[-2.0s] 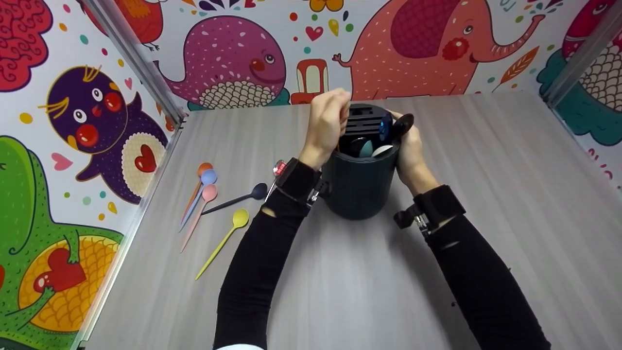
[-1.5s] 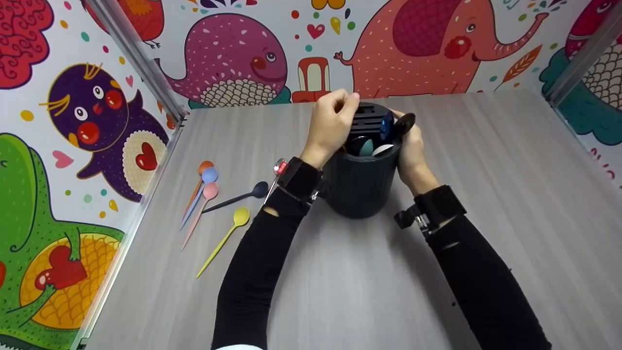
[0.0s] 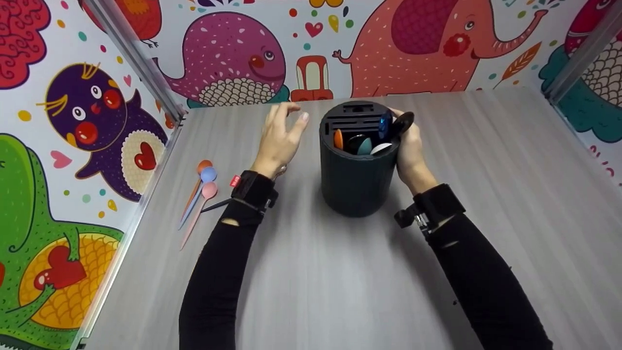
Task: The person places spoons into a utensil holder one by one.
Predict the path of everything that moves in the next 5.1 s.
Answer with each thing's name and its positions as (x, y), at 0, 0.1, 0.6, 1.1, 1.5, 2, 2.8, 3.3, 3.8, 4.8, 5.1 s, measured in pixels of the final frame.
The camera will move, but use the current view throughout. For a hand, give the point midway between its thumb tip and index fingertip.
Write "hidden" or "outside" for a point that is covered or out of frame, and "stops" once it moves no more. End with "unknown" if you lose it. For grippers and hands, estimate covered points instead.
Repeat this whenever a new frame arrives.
silver metal spoon: (282, 170) (282, 170) (284, 164) (286, 160) hidden hidden (304, 136) (306, 140) (308, 145) (330, 127) hidden
left hand: (303, 117) (300, 123) (288, 151) (288, 169) (293, 169) (305, 153) (316, 140) (311, 123) (312, 94) (329, 84) (332, 97)

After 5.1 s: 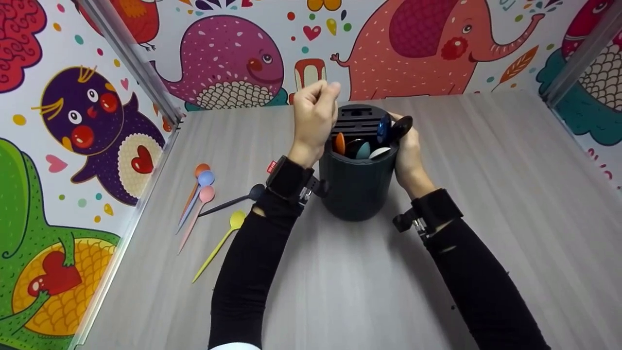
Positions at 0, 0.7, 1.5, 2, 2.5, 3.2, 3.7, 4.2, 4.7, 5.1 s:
light blue spoon: (195, 198) (195, 198) (195, 198) (195, 198) (195, 198) (195, 198) (208, 184) (215, 175) (218, 166) (203, 188)
left hand: (329, 101) (344, 115) (347, 121) (331, 114) (291, 114) (230, 140) (212, 164) (213, 183) (215, 171) (224, 157)

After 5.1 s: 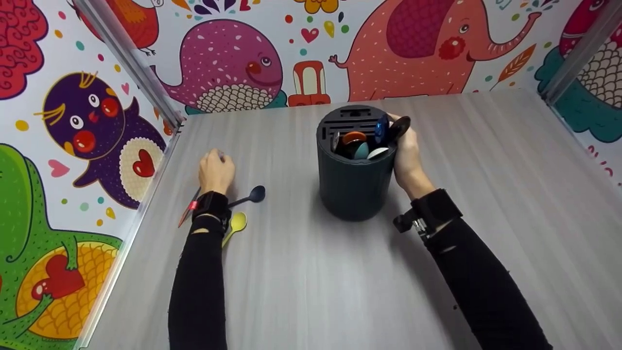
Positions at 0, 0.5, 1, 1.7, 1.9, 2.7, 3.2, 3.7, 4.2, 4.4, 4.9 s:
light blue spoon: (201, 189) (217, 175) (254, 145) (275, 135) (283, 146) (301, 120) (308, 115) (321, 117) (328, 130) (331, 136) (329, 118)
left hand: (224, 159) (240, 158) (264, 149) (290, 133) (295, 126) (298, 90) (301, 78) (316, 82) (328, 100) (332, 107) (340, 121)

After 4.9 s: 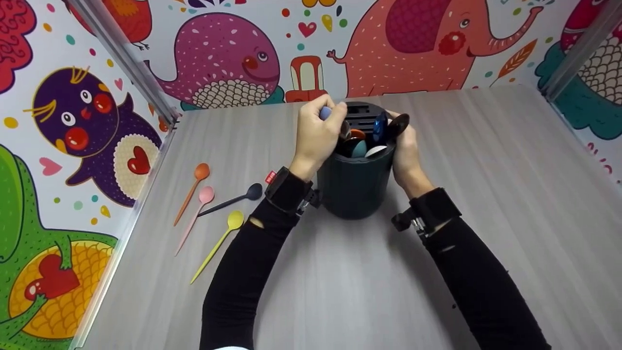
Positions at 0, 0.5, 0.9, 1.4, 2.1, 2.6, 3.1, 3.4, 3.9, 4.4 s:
light blue spoon: (327, 116) (333, 130) (336, 138) (340, 148) stops
dark navy spoon: (233, 200) (233, 200) (233, 200) (233, 200) (233, 200) (233, 200) (233, 200) (211, 207) (210, 217) (240, 192)
left hand: (338, 118) (345, 131) (346, 134) (336, 134) (298, 140) (279, 168) (265, 185) (263, 184) (264, 181) (285, 173)

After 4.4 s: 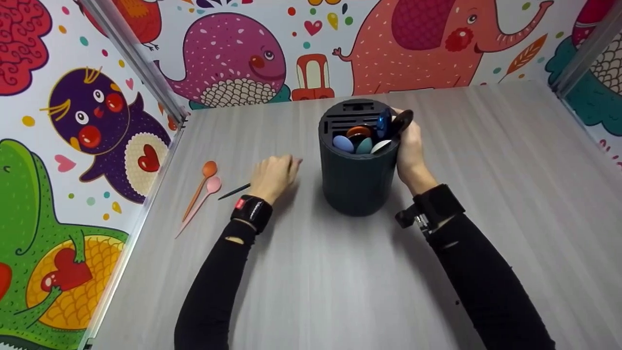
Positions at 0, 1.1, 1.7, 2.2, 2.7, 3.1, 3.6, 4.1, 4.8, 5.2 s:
dark navy spoon: (246, 187) (290, 155) (298, 123) (314, 112) (330, 119) (342, 123) (332, 118) hidden hidden (342, 138)
left hand: (291, 170) (295, 119) (291, 81) (300, 70) (332, 93) (346, 108) (348, 120) (348, 123) (354, 125) (347, 129)

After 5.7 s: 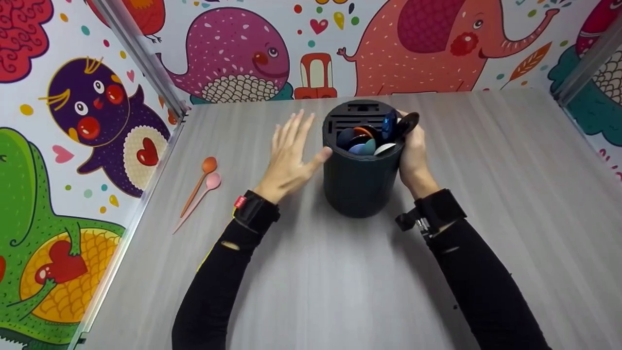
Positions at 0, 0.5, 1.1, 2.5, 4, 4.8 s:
coral orange spoon: (199, 185) (199, 185) hidden (225, 170) (252, 138) (283, 144)
left hand: (318, 135) (263, 132) (220, 151) (231, 169) (257, 141) (280, 121)

